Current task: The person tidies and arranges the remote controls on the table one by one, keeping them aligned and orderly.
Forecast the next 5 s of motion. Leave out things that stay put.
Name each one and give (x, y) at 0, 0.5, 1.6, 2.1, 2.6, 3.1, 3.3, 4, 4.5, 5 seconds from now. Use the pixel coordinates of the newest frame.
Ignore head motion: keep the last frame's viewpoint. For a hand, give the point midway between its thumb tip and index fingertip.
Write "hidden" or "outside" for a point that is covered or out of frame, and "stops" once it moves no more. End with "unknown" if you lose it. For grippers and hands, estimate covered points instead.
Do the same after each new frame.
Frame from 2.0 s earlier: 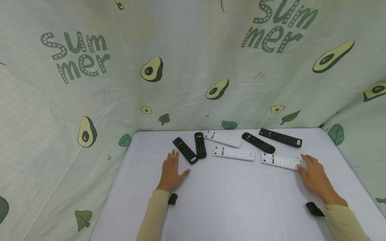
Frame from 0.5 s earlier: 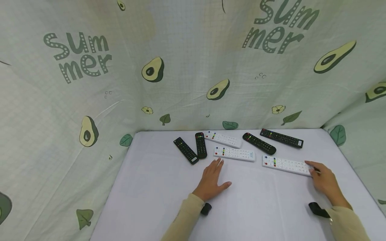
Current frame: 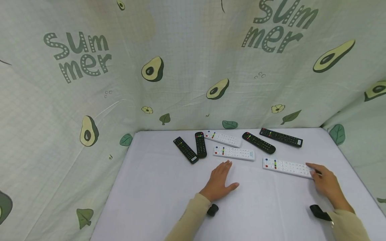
white remote control: (288, 168) (288, 171) (278, 178) (273, 179) (258, 178) (242, 179) (235, 181) (211, 186) (195, 189) (183, 186)
left hand: (237, 175) (248, 176) (260, 181) (256, 178) (243, 170) (223, 165) (216, 165) (199, 166) (187, 166) (178, 165)
right hand: (318, 168) (318, 171) (305, 179) (299, 181) (282, 184) (262, 188) (253, 191) (224, 199) (204, 202) (190, 200)

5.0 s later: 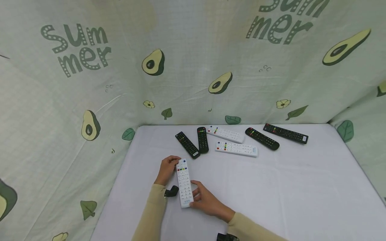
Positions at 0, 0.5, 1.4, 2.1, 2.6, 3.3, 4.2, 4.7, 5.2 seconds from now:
white remote control: (185, 182) (179, 180) (172, 173) stops
left hand: (179, 161) (174, 159) (169, 154) (170, 154) (170, 151) (175, 140) (177, 135) unknown
right hand: (191, 196) (184, 193) (174, 186) (173, 186) (177, 180) (194, 161) (197, 155) (197, 155) (197, 158)

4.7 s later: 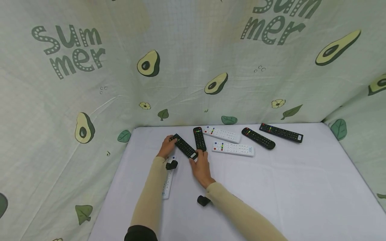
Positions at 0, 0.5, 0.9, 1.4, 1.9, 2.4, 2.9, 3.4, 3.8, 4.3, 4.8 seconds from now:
black remote with white label: (185, 147) (184, 149) (186, 151) (192, 157) (196, 170) (194, 175) (187, 176) (184, 175) stops
right hand: (194, 156) (194, 159) (196, 161) (202, 171) (203, 186) (198, 192) (190, 189) (186, 188) (184, 188) (184, 187) (186, 183)

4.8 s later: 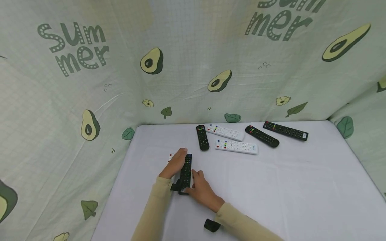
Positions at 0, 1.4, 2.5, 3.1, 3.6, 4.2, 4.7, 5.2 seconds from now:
rounded black remote control: (203, 137) (202, 137) (200, 141) (205, 149) (210, 158) (212, 171) (209, 175) (204, 176)
left hand: (186, 149) (194, 133) (189, 129) (193, 135) (199, 143) (203, 153) (204, 157) (199, 154)
right hand: (189, 181) (205, 142) (208, 151) (214, 159) (220, 170) (219, 185) (215, 190) (208, 188)

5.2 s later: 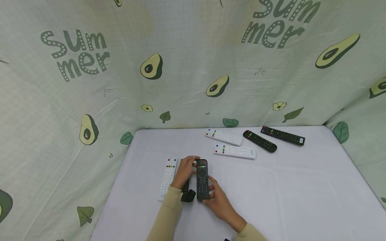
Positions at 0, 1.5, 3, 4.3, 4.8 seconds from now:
white remote control: (235, 151) (235, 151) (235, 151) (238, 157) (235, 162)
left hand: (197, 158) (199, 160) (217, 150) (217, 152) (214, 152)
right hand: (206, 192) (201, 189) (259, 152) (262, 160) (257, 170)

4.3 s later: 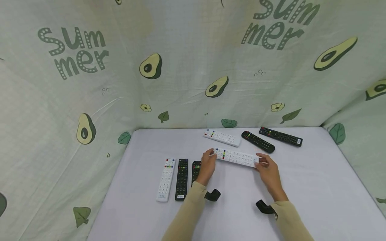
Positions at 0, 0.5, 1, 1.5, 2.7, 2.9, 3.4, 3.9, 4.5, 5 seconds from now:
white remote control: (236, 157) (234, 162) (228, 168) (222, 174) (215, 179) (214, 180) stops
left hand: (216, 152) (213, 152) (210, 152) (209, 154) (206, 153) (207, 154) (212, 157) (215, 160) (214, 159) (209, 152)
right hand: (260, 161) (256, 171) (247, 181) (233, 192) (222, 196) (221, 196) (220, 196) (220, 196) (224, 190) (241, 160)

